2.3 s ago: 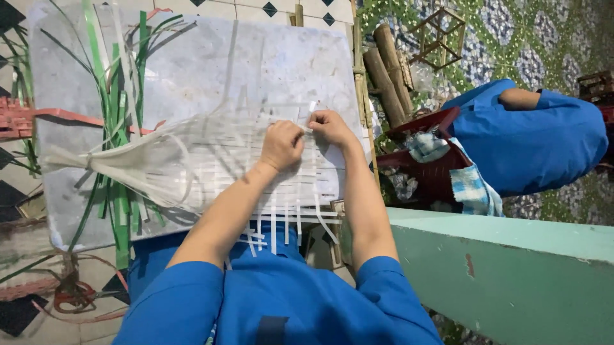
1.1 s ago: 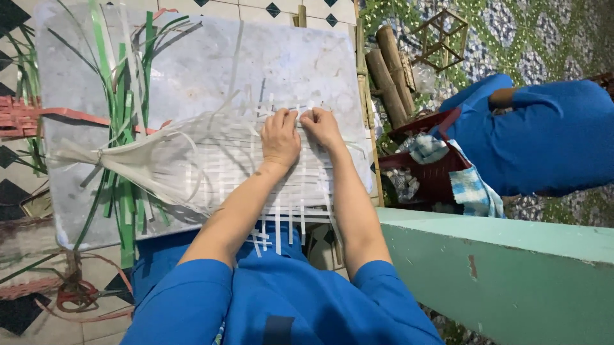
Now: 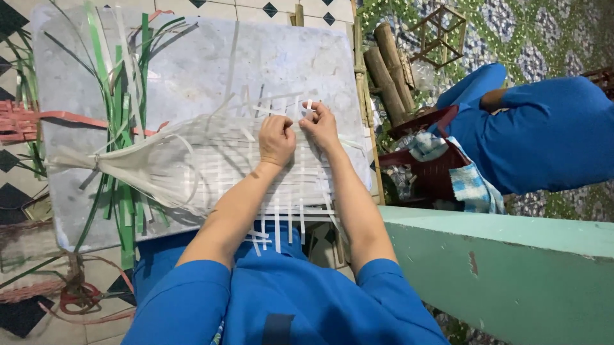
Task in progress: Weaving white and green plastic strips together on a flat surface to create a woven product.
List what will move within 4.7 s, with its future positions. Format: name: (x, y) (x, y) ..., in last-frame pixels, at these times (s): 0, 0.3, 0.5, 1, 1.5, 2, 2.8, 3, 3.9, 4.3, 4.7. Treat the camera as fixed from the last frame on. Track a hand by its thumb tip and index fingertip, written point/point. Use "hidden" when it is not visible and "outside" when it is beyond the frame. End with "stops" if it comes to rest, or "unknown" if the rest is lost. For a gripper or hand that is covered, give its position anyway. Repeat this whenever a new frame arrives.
left hand: (286, 129)/(290, 126) (286, 127)/(290, 121) (289, 130)/(296, 114) (281, 127)/(285, 124) (284, 126)/(290, 124) (285, 127)/(291, 125) (278, 125)/(274, 104) (280, 125)/(272, 101) (289, 113)/(268, 90) (292, 118)/(269, 96) (277, 121)/(274, 110)

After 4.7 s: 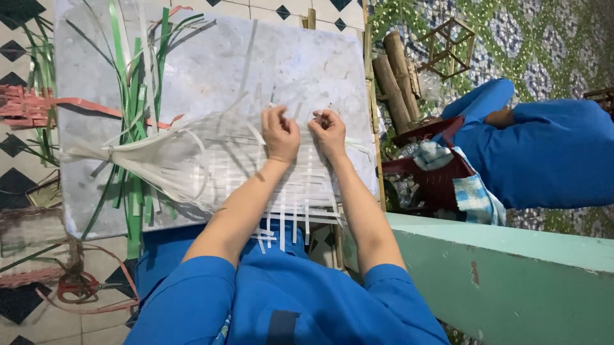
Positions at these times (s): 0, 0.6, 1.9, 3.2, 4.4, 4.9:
left hand: (290, 121)/(288, 110) (292, 117)/(295, 101) (275, 113)/(277, 105) (272, 115)/(278, 106) (258, 101)/(266, 87) (253, 96)/(248, 77)
right hand: (310, 121)/(316, 110) (311, 123)/(318, 107) (288, 116)/(289, 115) (297, 120)/(289, 114) (281, 117)/(286, 118) (283, 116)/(287, 119)

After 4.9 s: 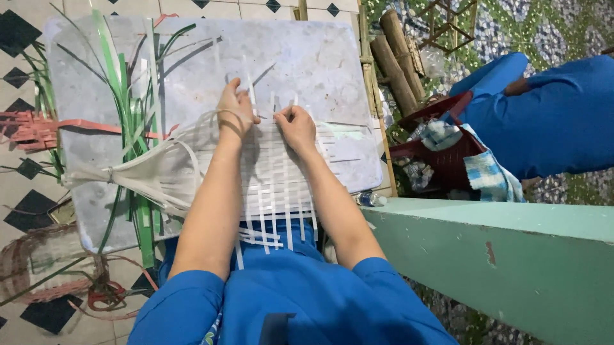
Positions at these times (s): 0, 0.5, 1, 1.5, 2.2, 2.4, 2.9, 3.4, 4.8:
left hand: (243, 98)/(237, 80) (252, 93)/(250, 83) (261, 102)/(264, 85) (234, 133)/(232, 116) (229, 121)/(228, 117) (228, 122)/(228, 118) (227, 121)/(227, 120) (230, 120)/(230, 119) (226, 119)/(231, 108)
right hand: (275, 116)/(280, 118) (277, 112)/(282, 116) (274, 120)/(279, 120) (283, 124)/(296, 96) (250, 118)/(246, 112) (245, 119)/(244, 115) (287, 91)/(280, 83) (251, 118)/(254, 116) (237, 118)/(238, 118)

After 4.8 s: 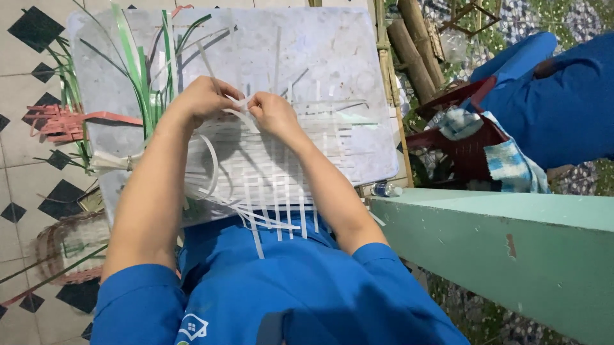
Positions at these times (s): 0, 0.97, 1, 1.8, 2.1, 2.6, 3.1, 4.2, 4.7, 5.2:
left hand: (241, 112)/(246, 101) (232, 109)/(237, 106) (232, 110)/(237, 107) (227, 110)/(237, 92) (232, 111)/(241, 89) (239, 111)/(242, 91) (236, 112)/(237, 89) (239, 115)/(239, 95) (241, 111)/(235, 93) (237, 111)/(230, 95)
right hand: (252, 110)/(252, 111) (249, 109)/(249, 113) (249, 109)/(250, 113) (236, 111)/(239, 114) (240, 112)/(241, 116) (242, 113)/(242, 113) (241, 114)/(240, 114) (240, 118)/(241, 115) (238, 115)/(244, 117) (242, 113)/(248, 117)

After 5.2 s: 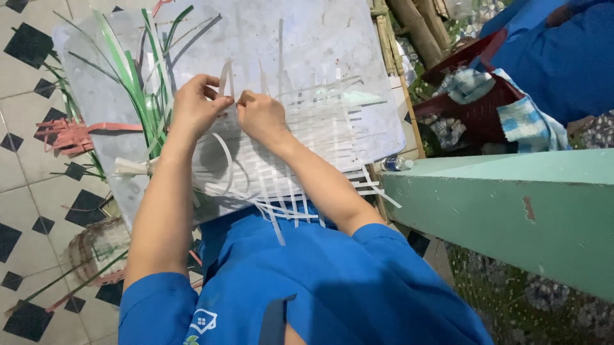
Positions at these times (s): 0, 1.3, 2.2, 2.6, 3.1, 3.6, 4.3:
left hand: (231, 102)/(222, 86) (237, 97)/(230, 89) (229, 98)/(229, 95) (230, 103)/(231, 96) (230, 99)/(223, 101) (211, 121)/(220, 109) (195, 134)/(206, 118)
right hand: (237, 103)/(244, 107) (245, 102)/(247, 104) (338, 75)/(334, 60) (348, 72)/(340, 68) (341, 82)/(335, 77) (264, 128)/(260, 124) (242, 143)/(238, 143)

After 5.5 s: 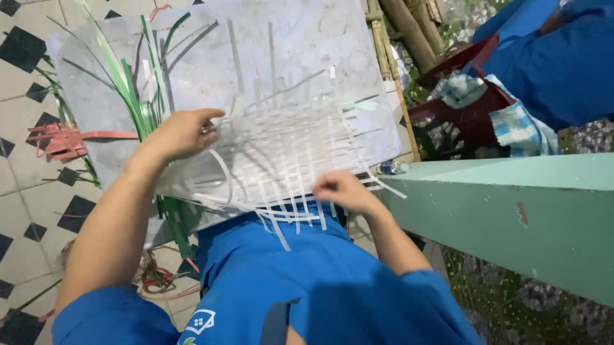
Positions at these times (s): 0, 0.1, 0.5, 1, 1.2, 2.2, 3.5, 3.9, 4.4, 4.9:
white woven plastic strip panel with tied end: (269, 158) (269, 149) (242, 89) (269, 82) (265, 82) (286, 111) (292, 109) (296, 106) (284, 110) (283, 110)
left hand: (215, 136)/(222, 114) (210, 130)/(212, 121) (147, 78)/(138, 93) (305, 159)/(295, 155) (308, 170)/(290, 157) (230, 159)/(238, 158) (257, 152)/(272, 142) (302, 169)/(315, 142) (307, 173)/(314, 154) (315, 165)/(314, 148)
right hand: (314, 199)/(311, 195) (329, 214)/(325, 207) (383, 163)/(380, 154) (291, 176)/(282, 158) (259, 131)/(249, 112) (294, 168)/(289, 149) (299, 156)/(295, 147) (333, 154)/(319, 126) (334, 178)/(342, 170) (346, 165)/(350, 165)

